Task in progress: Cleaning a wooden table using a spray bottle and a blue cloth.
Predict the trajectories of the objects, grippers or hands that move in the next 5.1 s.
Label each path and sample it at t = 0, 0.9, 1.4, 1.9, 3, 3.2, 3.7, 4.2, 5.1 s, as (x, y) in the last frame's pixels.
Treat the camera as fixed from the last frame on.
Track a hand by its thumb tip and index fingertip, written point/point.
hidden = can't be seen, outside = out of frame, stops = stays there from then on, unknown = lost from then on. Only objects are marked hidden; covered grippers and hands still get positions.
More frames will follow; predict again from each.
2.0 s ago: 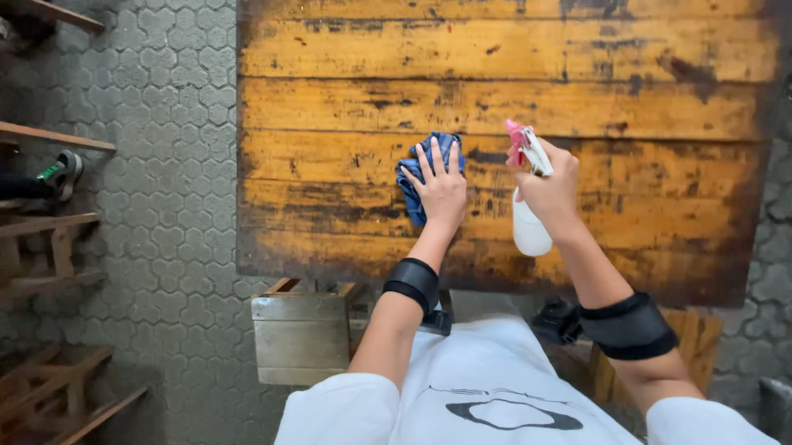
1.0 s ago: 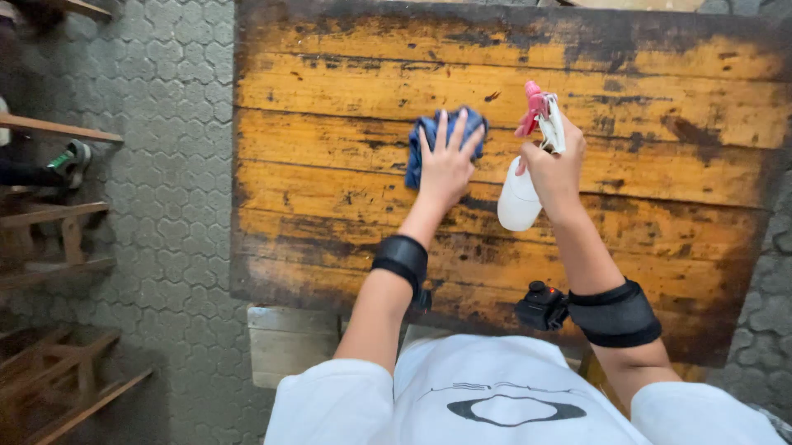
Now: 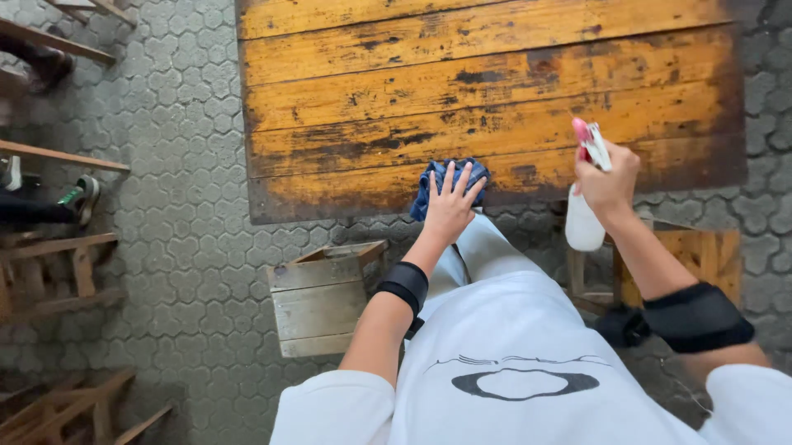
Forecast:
blue cloth: (448, 188) (460, 171) (461, 96) outside (455, 177) (454, 203) (452, 214) (459, 222) (464, 226)
white spray bottle with pink nozzle: (587, 188) (587, 175) (554, 33) outside (566, 146) (564, 186) (574, 204) (597, 177) (596, 186)
left hand: (472, 214)/(485, 180) (482, 181)/(493, 147) (487, 97)/(490, 59) outside (481, 186)/(482, 153) (479, 212)/(482, 181) (479, 223)/(481, 193) (476, 241)/(487, 215) (486, 235)/(492, 208)
right hand: (582, 154)/(577, 160) (582, 154)/(574, 148) (554, 18)/(549, 0) outside (564, 119)/(571, 103) (567, 159)/(578, 131) (579, 179)/(585, 160) (597, 157)/(600, 132) (583, 185)/(561, 175)

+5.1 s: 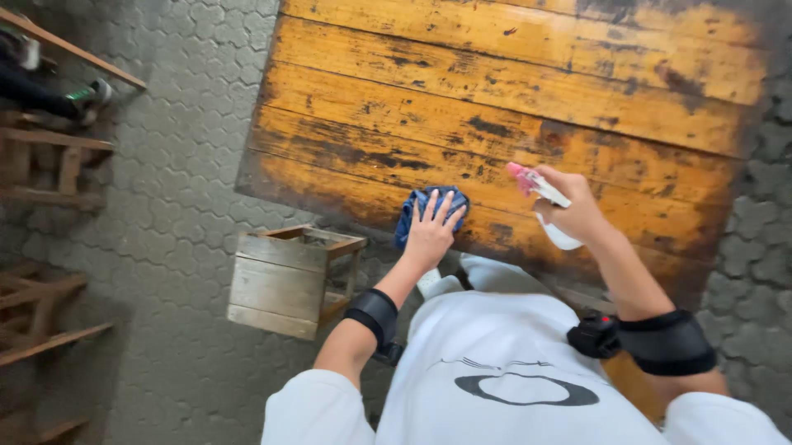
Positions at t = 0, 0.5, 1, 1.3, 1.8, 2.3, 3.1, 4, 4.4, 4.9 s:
blue cloth: (431, 215) (384, 226) (284, 208) (257, 195) (371, 212) (393, 196) (486, 192) (518, 132) (499, 194) (487, 212)
white spray bottle with pink nozzle: (549, 208) (468, 223) (386, 223) (412, 219) (411, 205) (461, 227) (574, 216) (623, 231) (595, 318) (594, 352)
left hand: (448, 231)/(461, 207) (408, 236)/(406, 208) (310, 195)/(281, 181) (277, 179)/(251, 165) (391, 222)/(398, 200) (406, 215)/(427, 191) (491, 215)/(520, 200) (539, 149)/(555, 116) (514, 212)/(531, 183) (508, 230)/(519, 199)
right hand: (539, 204)/(522, 187) (455, 225)/(434, 212) (372, 221)/(360, 212) (394, 215)/(386, 199) (397, 197)/(391, 189) (454, 206)/(452, 181) (569, 192)/(568, 178) (608, 208)/(611, 191) (588, 292)/(587, 288) (599, 332)/(592, 329)

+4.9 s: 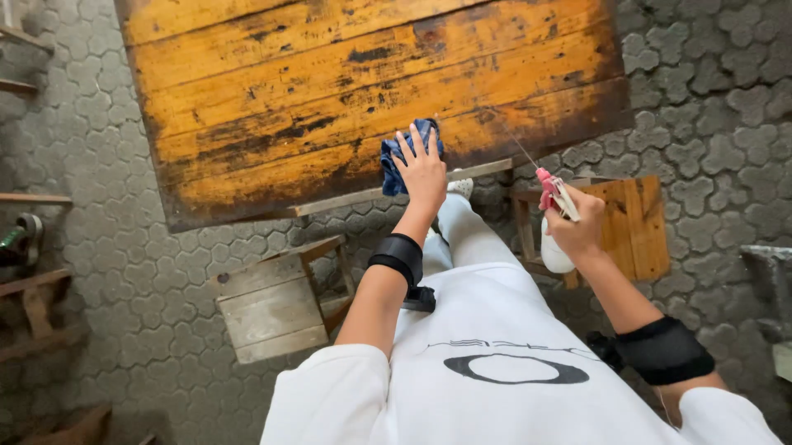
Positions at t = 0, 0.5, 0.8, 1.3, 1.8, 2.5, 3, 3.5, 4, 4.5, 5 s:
blue cloth: (411, 156) (416, 134) (412, 76) (382, 7) outside (415, 106) (438, 179) (442, 144) (436, 19) outside (411, 13)
white spray bottle with pink nozzle: (556, 222) (560, 176) (564, 114) outside outside (499, 46) (524, 144) (542, 125) outside outside (525, 27)
left hand: (438, 162)/(431, 129) (443, 132)/(438, 100) (435, 68)/(429, 35) outside outside (448, 116)/(437, 73) (463, 203)/(468, 156) (470, 135)/(466, 105) (460, 1)/outside outside (439, 16)/outside
right hand: (551, 203)/(544, 204) (558, 154)/(551, 157) (556, 94)/(545, 76) outside outside (491, 21)/outside (521, 126)/(525, 91) (539, 106)/(542, 81) outside outside (519, 9)/outside

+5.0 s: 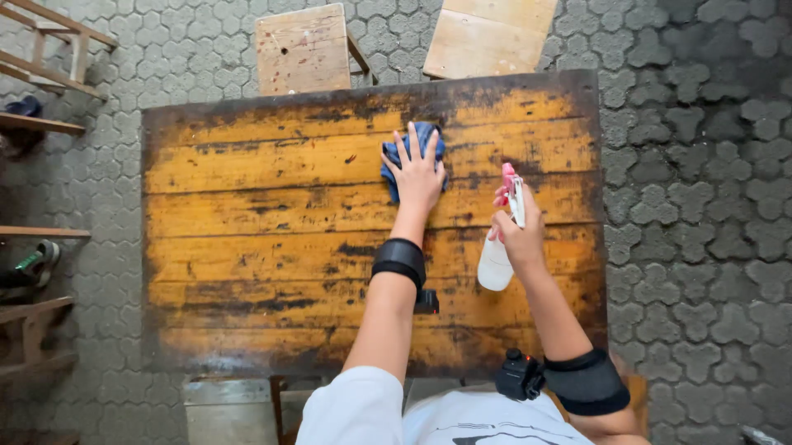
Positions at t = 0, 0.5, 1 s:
blue cloth: (412, 159) (448, 278) (460, 307)
white spray bottle with pink nozzle: (501, 230) (534, 349) outside
left hand: (440, 164)/(435, 131) (475, 293)/(474, 261) (486, 319)/(487, 291)
right hand: (498, 214)/(502, 179) (532, 322)/(527, 299) (584, 425)/(575, 421)

